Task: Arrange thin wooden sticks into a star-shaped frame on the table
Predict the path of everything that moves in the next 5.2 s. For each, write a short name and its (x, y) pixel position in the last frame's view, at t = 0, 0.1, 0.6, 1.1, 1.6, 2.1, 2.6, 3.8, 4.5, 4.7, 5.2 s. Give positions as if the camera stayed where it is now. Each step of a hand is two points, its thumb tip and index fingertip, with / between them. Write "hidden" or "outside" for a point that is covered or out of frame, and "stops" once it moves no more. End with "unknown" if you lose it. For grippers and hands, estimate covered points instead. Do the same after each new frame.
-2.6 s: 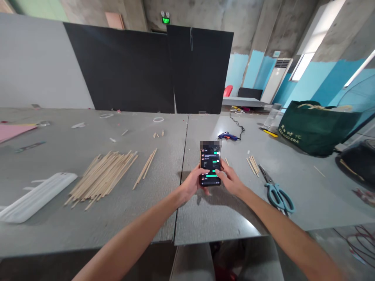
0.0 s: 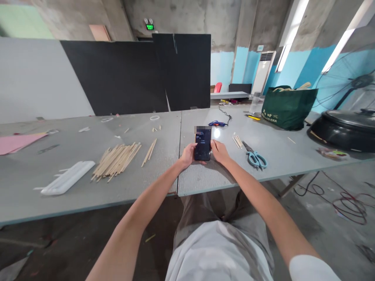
left hand: (197, 144)/(207, 145) (197, 143)/(207, 145) (197, 141)/(206, 142) (196, 140)/(206, 142) (198, 148)/(205, 144) (199, 154)/(205, 145) (199, 154)/(205, 145) (198, 150)/(206, 146) (199, 155)/(205, 146) (197, 152)/(205, 146) (196, 152)/(205, 146)
right hand: (210, 140)/(210, 149) (210, 140)/(210, 149) (209, 141)/(209, 148) (199, 158)/(203, 143) (200, 159)/(202, 143) (203, 153)/(204, 144) (204, 153)/(205, 145) (204, 151)/(206, 146) (204, 150)/(205, 144) (205, 151)/(205, 145) (205, 154)/(205, 145)

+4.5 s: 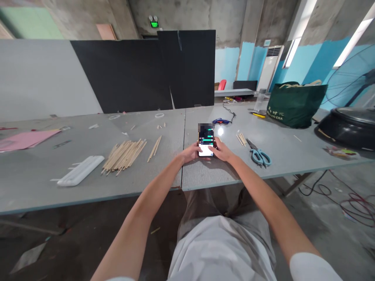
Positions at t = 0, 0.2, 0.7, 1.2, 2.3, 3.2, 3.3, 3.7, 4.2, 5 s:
left hand: (202, 152)/(208, 143) (201, 149)/(209, 143) (200, 148)/(208, 143) (201, 148)/(208, 144) (203, 151)/(206, 144) (202, 152)/(207, 144) (201, 150)/(207, 144) (198, 146)/(208, 141) stops
right hand: (208, 147)/(208, 141) (208, 148)/(209, 142) (208, 150)/(209, 142) (211, 146)/(210, 143) (212, 145)/(210, 144) (211, 145)/(211, 144) (211, 145)/(211, 144) (208, 148)/(211, 145) (205, 157)/(208, 143) (207, 149)/(209, 143)

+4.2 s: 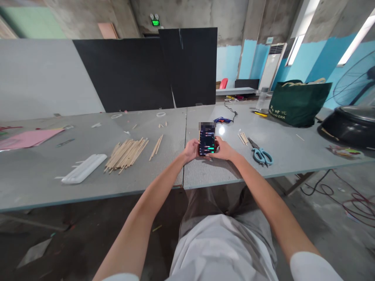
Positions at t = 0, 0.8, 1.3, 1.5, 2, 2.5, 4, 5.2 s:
right hand: (207, 156)/(210, 142) (209, 148)/(210, 142) (210, 142)/(211, 144) (212, 140)/(212, 143) (211, 140)/(212, 141) (212, 139)/(212, 141) (207, 149)/(210, 139) (212, 144)/(211, 138)

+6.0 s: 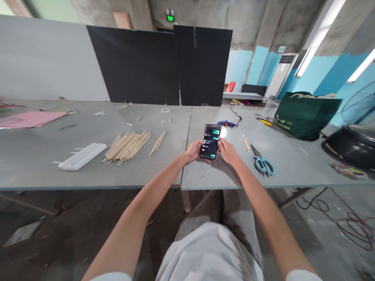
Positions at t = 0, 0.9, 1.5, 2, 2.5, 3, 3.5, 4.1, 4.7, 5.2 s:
left hand: (204, 143)/(213, 146) (205, 143)/(213, 146) (204, 144)/(214, 145) (204, 147)/(213, 145) (206, 150)/(213, 147) (205, 151)/(214, 147) (204, 149)/(212, 144) (204, 148)/(212, 143) (203, 148)/(210, 143) (206, 152)/(210, 142)
right hand: (217, 142)/(214, 143) (217, 143)/(214, 141) (208, 157)/(212, 138) (209, 155)/(212, 138) (220, 137)/(220, 138) (227, 134)/(221, 142) (221, 138)/(216, 141) (211, 146)/(215, 139) (208, 157)/(214, 135) (212, 150)/(212, 139)

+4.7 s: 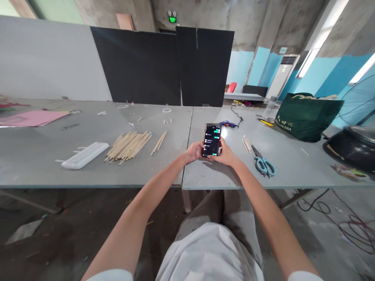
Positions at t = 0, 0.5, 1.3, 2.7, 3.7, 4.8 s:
right hand: (208, 157)/(215, 135) (213, 151)/(213, 139) (213, 148)/(213, 141) (214, 148)/(213, 142) (215, 148)/(212, 141) (221, 137)/(219, 140)

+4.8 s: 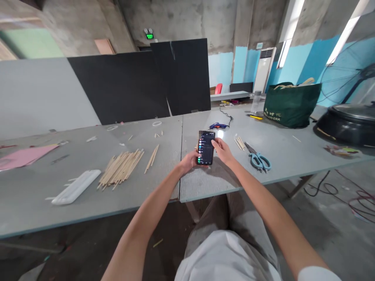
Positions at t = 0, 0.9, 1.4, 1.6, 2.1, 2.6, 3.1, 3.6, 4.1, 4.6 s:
left hand: (200, 156)/(207, 148) (194, 151)/(204, 146) (198, 149)/(205, 148) (197, 148)/(205, 147) (199, 147)/(206, 147) (196, 146)/(206, 148) (198, 147)/(207, 148) (198, 147)/(207, 148) (199, 148)/(206, 149) (198, 155)/(205, 149)
right hand: (212, 141)/(211, 144) (209, 161)/(200, 145) unknown

